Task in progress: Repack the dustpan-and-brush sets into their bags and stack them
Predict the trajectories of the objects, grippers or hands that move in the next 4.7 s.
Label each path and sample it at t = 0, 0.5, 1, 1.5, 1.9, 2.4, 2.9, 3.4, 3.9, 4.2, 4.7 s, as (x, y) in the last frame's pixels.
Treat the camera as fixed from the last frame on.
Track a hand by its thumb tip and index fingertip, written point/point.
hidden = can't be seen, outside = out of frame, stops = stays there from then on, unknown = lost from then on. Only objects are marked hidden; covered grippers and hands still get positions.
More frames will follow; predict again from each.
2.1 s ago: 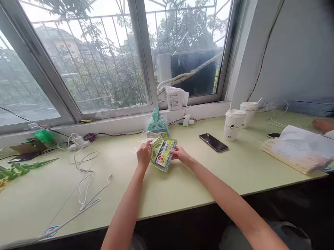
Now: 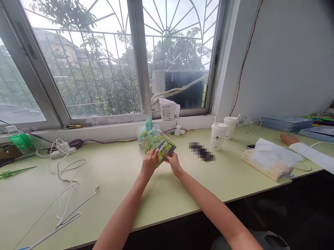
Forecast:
green dustpan and brush set: (161, 146) (163, 144) (165, 142) (166, 142) (166, 142) (165, 144) (162, 144) (162, 144) (162, 144) (160, 144) (154, 150)
clear plastic bag: (156, 142) (158, 141) (163, 141) (165, 142) (166, 142) (165, 144) (162, 144) (162, 144) (162, 144) (160, 144) (154, 150)
left hand: (156, 156)/(159, 151) (158, 156)/(162, 153) (159, 155)/(160, 147) (159, 151)/(155, 147) (161, 151)/(160, 147) (161, 153)/(161, 150) (159, 154)/(156, 147) (159, 154)/(154, 147) (159, 153)/(154, 147) (157, 153)/(151, 147) (148, 154)/(146, 151)
right hand: (163, 153)/(164, 151) (166, 152)/(166, 151) (169, 150)/(169, 148) (170, 148)/(171, 147) (171, 148)/(171, 146) (169, 150)/(170, 147) (166, 153)/(169, 149) (166, 152)/(168, 150) (167, 152)/(168, 150) (169, 148)/(168, 149) (171, 154)/(167, 148)

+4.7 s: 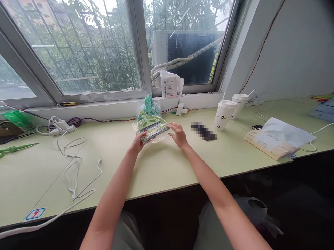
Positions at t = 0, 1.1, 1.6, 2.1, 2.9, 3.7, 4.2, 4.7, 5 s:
green dustpan and brush set: (152, 128) (160, 128) (142, 123) (115, 123) (123, 113) stops
clear plastic bag: (152, 128) (160, 128) (142, 123) (115, 123) (123, 113) stops
left hand: (147, 133)/(144, 129) (154, 137)/(152, 131) (135, 132)/(132, 129) (111, 129)/(107, 126) (118, 118)/(111, 116) (153, 115)/(156, 118) unknown
right hand: (170, 133)/(166, 127) (171, 133)/(172, 129) (165, 136)/(166, 130) (162, 139)/(160, 141) (161, 138)/(159, 140) (164, 139)/(159, 139) stops

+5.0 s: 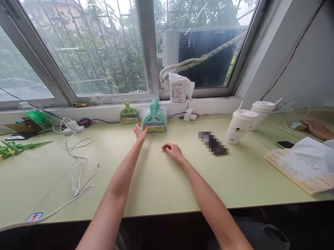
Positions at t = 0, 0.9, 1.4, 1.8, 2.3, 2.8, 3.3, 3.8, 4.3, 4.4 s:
teal dustpan: (154, 120) (157, 128) (160, 138) (155, 143) (157, 149) (159, 143) (158, 141) (153, 143) (161, 147) (161, 147)
small teal brush: (154, 120) (157, 128) (161, 138) (156, 144) (158, 149) (160, 142) (160, 141) (156, 144) (161, 152) (161, 152)
colourful label card: (155, 128) (160, 136) (165, 144) (160, 147) (164, 151) (166, 147) (166, 147) (179, 144) (181, 148) (181, 148)
clear plastic bag: (154, 119) (158, 128) (159, 138) (152, 144) (139, 150) (119, 146) (116, 148) stops
left hand: (147, 128)/(141, 125) (149, 135)/(147, 134) (149, 143)/(155, 140) (136, 136)/(142, 141) (131, 140)/(132, 141) (135, 147)/(135, 144) (152, 141)/(154, 141) (144, 140)/(147, 142) (154, 142)/(155, 149) (154, 142)/(155, 149)
right hand: (167, 149)/(162, 149) (163, 143)/(163, 146) (169, 142)/(172, 140) (166, 145)/(167, 139) (169, 148)/(168, 141) (171, 145)/(172, 139) (170, 144)/(169, 142) (185, 141)/(184, 139) (165, 147)/(164, 141) (166, 146)/(164, 141)

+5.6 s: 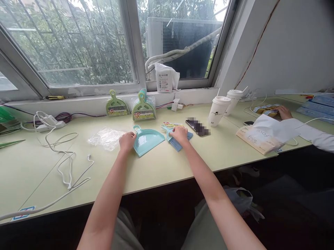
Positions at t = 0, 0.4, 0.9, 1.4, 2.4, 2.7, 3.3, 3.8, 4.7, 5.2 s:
teal dustpan: (147, 140) (165, 144) (165, 144) (164, 135) (146, 129) (148, 127) (151, 128) (152, 130) (152, 136) (153, 133)
small teal brush: (175, 140) (168, 145) (168, 145) (162, 139) (148, 130) (148, 128) (152, 128) (153, 130) (153, 134) (153, 132)
colourful label card: (171, 126) (171, 126) (171, 126) (171, 126) (168, 120) (150, 134) (155, 133) (157, 134) (155, 138) (153, 136)
clear plastic bag: (106, 138) (106, 138) (106, 138) (106, 138) (106, 138) (106, 138) (106, 138) (111, 138) (120, 135) (136, 128)
left hand: (135, 135)/(136, 138) (154, 138)/(153, 140) (150, 141)/(155, 142) (158, 133)/(159, 130) (142, 130)/(140, 128) (146, 130)/(146, 128) (149, 134)/(147, 126) (129, 133)/(128, 137) (129, 138)/(130, 137) (145, 133)/(147, 134)
right hand: (171, 133)/(173, 132) (158, 138)/(161, 137) (157, 140)/(159, 140) (163, 126)/(162, 128) (168, 122)/(167, 122) (150, 136)/(151, 127) (157, 131)/(157, 129) (159, 132)/(160, 129) (158, 136)/(159, 133) (156, 135)/(157, 133)

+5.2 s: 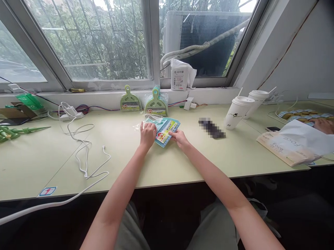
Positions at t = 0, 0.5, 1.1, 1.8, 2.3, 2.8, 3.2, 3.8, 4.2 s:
teal dustpan: (164, 130) (164, 120) (170, 118) (168, 118) (157, 120) (161, 124) (164, 125) (125, 117) (124, 107)
small teal brush: (164, 128) (165, 120) (171, 118) (168, 118) (158, 120) (161, 124) (164, 125) (126, 119) (124, 107)
colourful label card: (168, 133) (168, 125) (174, 124) (171, 125) (159, 125) (163, 131) (166, 132) (128, 124) (126, 112)
clear plastic bag: (149, 124) (156, 113) (168, 115) (167, 115) (157, 119) (162, 124) (164, 125) (125, 117) (124, 106)
left hand: (157, 129)/(159, 130) (151, 119)/(150, 115) (168, 130)/(170, 125) (165, 127)/(165, 122) (151, 127)/(152, 124) (157, 131)/(158, 129) (156, 127)/(161, 128) (119, 127)/(118, 126) (117, 115)/(117, 114)
right hand: (168, 132)/(169, 130) (170, 126)/(170, 125) (174, 122)/(176, 122) (172, 123)/(174, 122) (176, 126)/(172, 121) (176, 123)/(174, 124) (175, 127)/(175, 125) (142, 124)/(139, 121) (137, 113)/(135, 110)

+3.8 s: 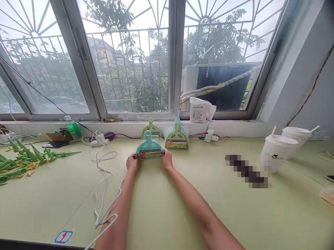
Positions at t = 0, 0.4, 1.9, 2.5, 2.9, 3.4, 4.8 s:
teal dustpan: (149, 148) (148, 136) (150, 132) (153, 132) stops
small teal brush: (149, 149) (148, 137) (150, 133) stops
colourful label card: (150, 155) (148, 141) (150, 138) stops
clear plastic bag: (149, 148) (148, 136) (150, 132) (153, 132) stops
bagged green dustpan and brush set: (177, 139) (177, 139) (177, 139) (177, 138) (175, 140) (158, 155) (135, 146)
left hand: (142, 157)/(140, 156) (140, 144)/(140, 142) (144, 142)/(137, 136) (148, 157)/(148, 150) (155, 163)/(157, 156) unknown
right hand: (163, 155)/(161, 152) (158, 143)/(157, 140) (156, 143)/(163, 136) (187, 146)/(191, 144) (184, 149)/(187, 147) (172, 154)/(172, 154) (164, 148)/(166, 144)

